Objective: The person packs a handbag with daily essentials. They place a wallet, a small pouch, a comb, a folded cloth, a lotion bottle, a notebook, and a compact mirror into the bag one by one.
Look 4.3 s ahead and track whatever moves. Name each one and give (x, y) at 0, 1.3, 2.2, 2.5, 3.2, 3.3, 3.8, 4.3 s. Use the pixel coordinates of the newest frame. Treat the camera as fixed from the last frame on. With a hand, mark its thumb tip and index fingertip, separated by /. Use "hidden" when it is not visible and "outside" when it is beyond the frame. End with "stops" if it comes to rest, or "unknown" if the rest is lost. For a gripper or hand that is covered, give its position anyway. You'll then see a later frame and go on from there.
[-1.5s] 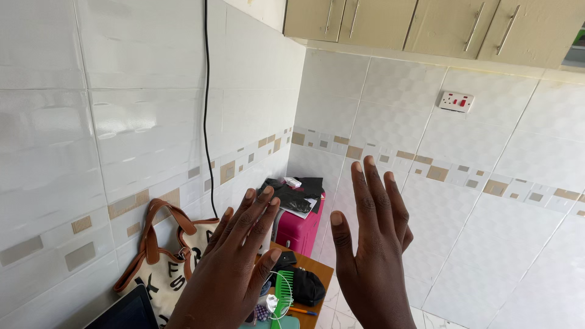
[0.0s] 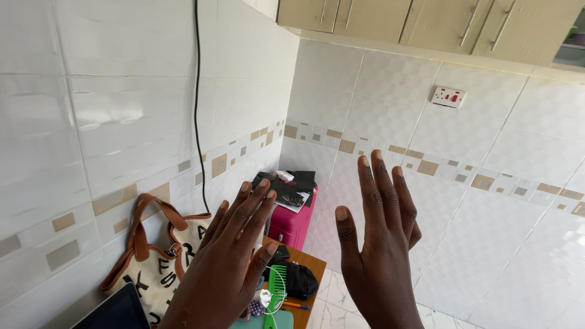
cream lettered handbag with brown straps: (155, 265) (155, 265) (155, 265) (155, 265) (155, 265) (155, 265) (155, 265) (167, 244)
left hand: (274, 246)/(268, 194) (264, 188)/(259, 151) (245, 194)/(241, 171) (241, 201)/(237, 182) (239, 233)/(235, 217) (239, 231)/(235, 216) (228, 231)/(222, 214) (162, 222)/(146, 207)
right hand: (340, 208)/(364, 162) (311, 161)/(329, 129) (276, 175)/(284, 157) (269, 191)/(272, 179) (263, 284)/(268, 265) (265, 280)/(267, 262) (257, 262)/(259, 261) (233, 235)/(233, 232)

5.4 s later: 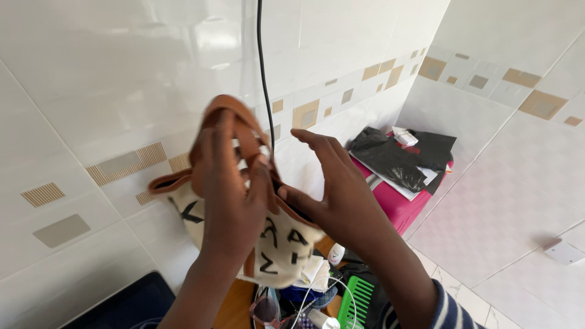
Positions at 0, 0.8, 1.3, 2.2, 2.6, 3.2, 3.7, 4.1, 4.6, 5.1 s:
cream lettered handbag with brown straps: (261, 224) (465, 296) (490, 273) (478, 288) (474, 281) (518, 302) (507, 310) (490, 306) (495, 298) (528, 317)
left hand: (263, 156)/(230, 111) (471, 165)/(485, 119) (324, 217)/(323, 183) (461, 261)/(456, 217) (465, 247)/(456, 221) (506, 267)/(492, 215) (482, 262)/(500, 232) (487, 243)/(455, 218) (498, 243)/(469, 202) (514, 239)/(486, 205)
right hand: (280, 191)/(292, 130) (492, 193)/(470, 226) outside/(574, 228) (562, 217)/(528, 220) outside (492, 246)/(473, 200) (471, 264)/(470, 222) (490, 246)/(494, 228) (501, 230)/(503, 212) (520, 217)/(516, 207)

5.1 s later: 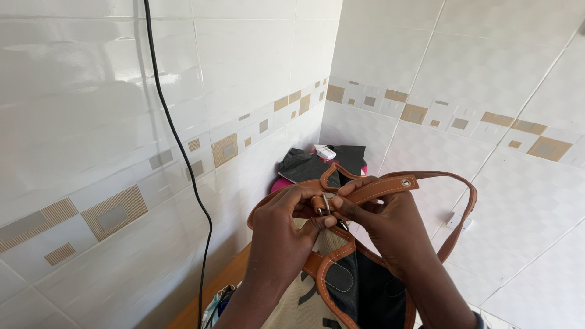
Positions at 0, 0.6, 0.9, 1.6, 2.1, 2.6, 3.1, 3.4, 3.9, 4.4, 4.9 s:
cream lettered handbag with brown straps: (338, 274) (338, 274) (335, 273) (340, 262) (339, 265) (331, 267) (331, 279) (335, 270) (336, 266) (338, 271) (334, 271)
left hand: (335, 220)/(320, 199) (344, 217)/(322, 196) (337, 207)/(323, 195) (318, 177)/(326, 171) (342, 193)/(342, 173) (274, 164)/(292, 180) (282, 169)/(296, 180) (280, 165)/(295, 179) (347, 219)/(342, 186) (345, 216)/(340, 199) (321, 213)/(321, 196)
right hand: (336, 203)/(340, 196) (339, 191)/(347, 190) (331, 210)/(338, 189) (340, 190)/(355, 168) (337, 201)/(343, 185) (352, 187)/(355, 179) (314, 226)/(333, 187) (325, 217)/(338, 193) (333, 190)/(348, 189) (328, 186)/(338, 186) (322, 214)/(332, 192)

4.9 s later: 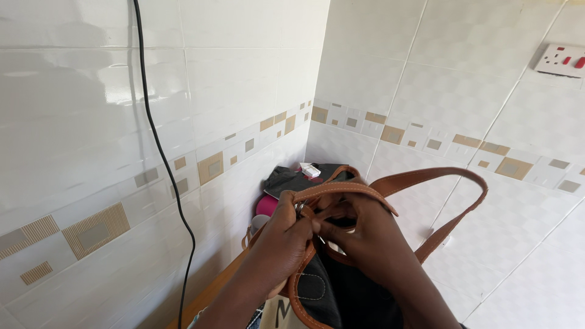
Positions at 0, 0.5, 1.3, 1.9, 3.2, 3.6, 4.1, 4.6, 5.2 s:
cream lettered handbag with brown straps: (324, 283) (320, 254) (303, 246) (363, 273) outside outside outside outside outside
left hand: (312, 225)/(311, 208) (261, 209)/(273, 189) (215, 216)/(207, 195) (272, 226)/(268, 201) outside outside outside outside outside
right hand: (312, 226)/(322, 204) (354, 218)/(346, 210) (421, 230)/(406, 226) (484, 259)/(493, 251) outside outside outside outside outside

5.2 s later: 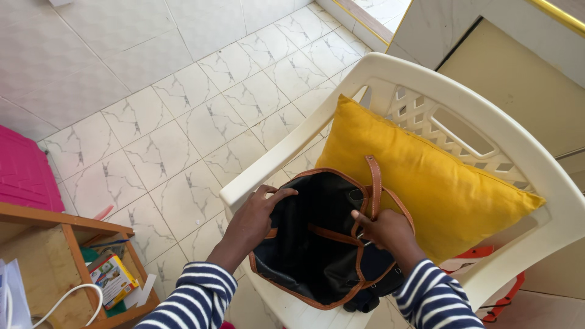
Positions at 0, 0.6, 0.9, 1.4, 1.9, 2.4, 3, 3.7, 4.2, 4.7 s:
cream lettered handbag with brown straps: (315, 239) (320, 241) (318, 236) (245, 307) stops
left hand: (258, 218)/(292, 192) (279, 229)/(307, 195) (281, 229)/(302, 197) (174, 128)/(193, 43) unknown
right hand: (355, 217)/(374, 240) (366, 225)/(366, 217) (358, 219)/(355, 214) (298, 23)/outside unknown

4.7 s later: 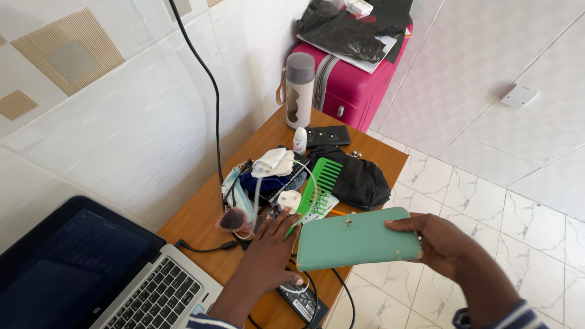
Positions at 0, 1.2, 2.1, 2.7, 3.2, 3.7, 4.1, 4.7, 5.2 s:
mint green clasp wallet: (358, 239) (499, 124) outside outside outside outside outside outside hidden
left hand: (300, 287)/(297, 228) (500, 90)/(458, 83) outside outside outside outside outside unknown
right hand: (389, 219)/(386, 225) outside outside outside outside outside outside unknown

